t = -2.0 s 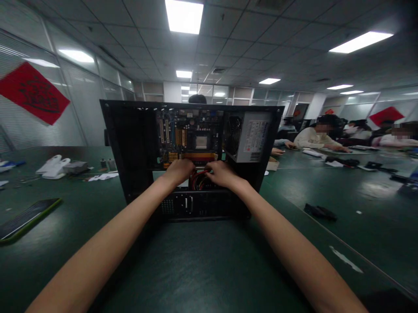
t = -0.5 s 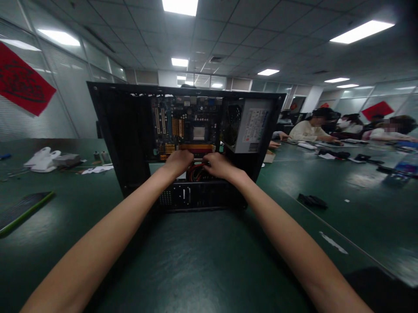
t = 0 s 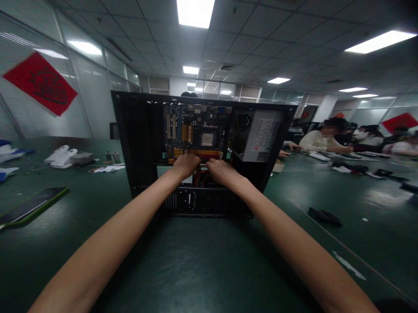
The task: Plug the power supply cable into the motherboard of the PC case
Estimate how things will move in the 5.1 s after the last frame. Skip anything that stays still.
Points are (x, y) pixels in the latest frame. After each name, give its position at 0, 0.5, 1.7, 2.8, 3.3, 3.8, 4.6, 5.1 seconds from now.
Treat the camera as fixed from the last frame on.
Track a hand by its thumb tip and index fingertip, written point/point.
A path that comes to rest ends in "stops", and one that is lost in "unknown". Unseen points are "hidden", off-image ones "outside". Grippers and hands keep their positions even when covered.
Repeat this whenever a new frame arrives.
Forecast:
left hand: (197, 166)/(196, 166) (196, 166)/(196, 167) (198, 167)/(197, 168) (199, 166)/(200, 168) (198, 166)/(198, 168) (199, 166)/(199, 167) (205, 173)/(201, 168) (201, 174)/(201, 171)

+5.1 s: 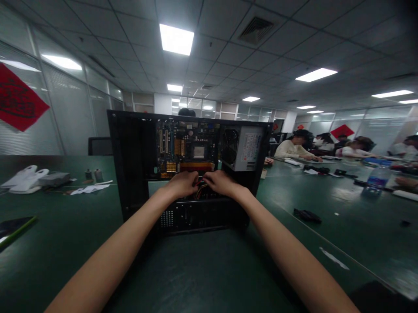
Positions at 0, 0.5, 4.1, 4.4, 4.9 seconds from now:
black open PC case: (190, 169) (191, 168) (169, 177) (179, 175) (178, 175)
multicolored power supply cable: (201, 187) (206, 186) (181, 196) stops
left hand: (196, 187)/(196, 183) (198, 190)/(196, 185) (150, 174)/(146, 177) (169, 177)/(162, 178) (167, 182)/(155, 185)
right hand: (204, 178)/(204, 179) (244, 201)/(244, 200) (173, 264)/(175, 221) (213, 227)/(214, 205) (209, 230)/(210, 214)

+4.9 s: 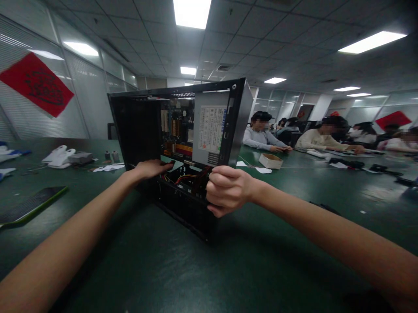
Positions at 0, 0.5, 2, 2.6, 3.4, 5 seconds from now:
black open PC case: (179, 155) (179, 151) (183, 148) (182, 150) (188, 148) (186, 149)
multicolored power supply cable: (183, 178) (183, 178) (183, 178) (183, 178) (183, 178) (196, 160)
left hand: (173, 165)/(163, 167) (172, 164)/(164, 166) (181, 161)/(170, 169) (183, 191)/(167, 187) (193, 187)/(174, 184) (188, 169)/(194, 160)
right hand: (208, 210)/(211, 196) (213, 203)/(214, 190) (229, 189)/(230, 182) (228, 190)/(234, 182) (212, 186)/(223, 181) (195, 144)/(189, 138)

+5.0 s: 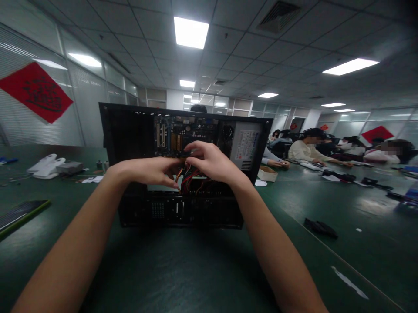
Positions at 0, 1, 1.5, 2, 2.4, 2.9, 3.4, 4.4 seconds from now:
multicolored power supply cable: (188, 177) (201, 180) (204, 177) (206, 174) (205, 166) (194, 168) (192, 182) (191, 182)
left hand: (181, 186)/(188, 175) (196, 169)/(199, 166) (201, 169)/(205, 166) (199, 163)/(207, 149) (197, 152)/(195, 150) (189, 155)/(190, 151) (187, 174)/(190, 173) (186, 173)/(186, 174)
right hand: (188, 160)/(182, 152) (200, 167)/(195, 156) (202, 166)/(197, 154) (204, 155)/(204, 143) (207, 142)/(203, 138) (202, 156)/(196, 153) (200, 178)/(201, 175) (197, 181)/(198, 178)

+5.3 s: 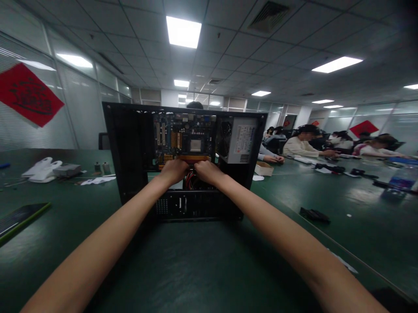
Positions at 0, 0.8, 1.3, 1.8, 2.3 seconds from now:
multicolored power supply cable: (191, 177) (193, 178) (194, 178) (194, 178) (200, 176)
left hand: (187, 171)/(188, 172) (189, 171)/(188, 174) (188, 171)/(188, 173) (188, 171)/(188, 173) (205, 185)/(196, 192)
right hand: (198, 170)/(197, 171) (204, 172)/(200, 173) (205, 172)/(201, 172) (203, 172)/(200, 172) (218, 187)/(222, 186)

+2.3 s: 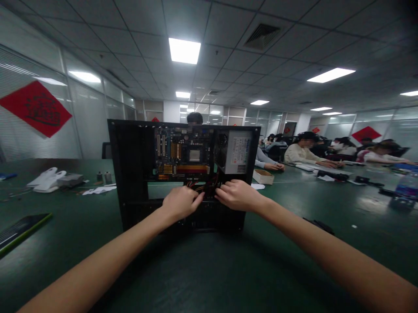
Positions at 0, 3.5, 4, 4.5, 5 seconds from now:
black open PC case: (184, 176) (136, 188) (142, 186) (185, 183) (192, 173)
right hand: (217, 196)/(221, 196) (97, 240)/(104, 237) (93, 242)/(91, 235) (164, 248)/(170, 236) (220, 201)/(231, 201)

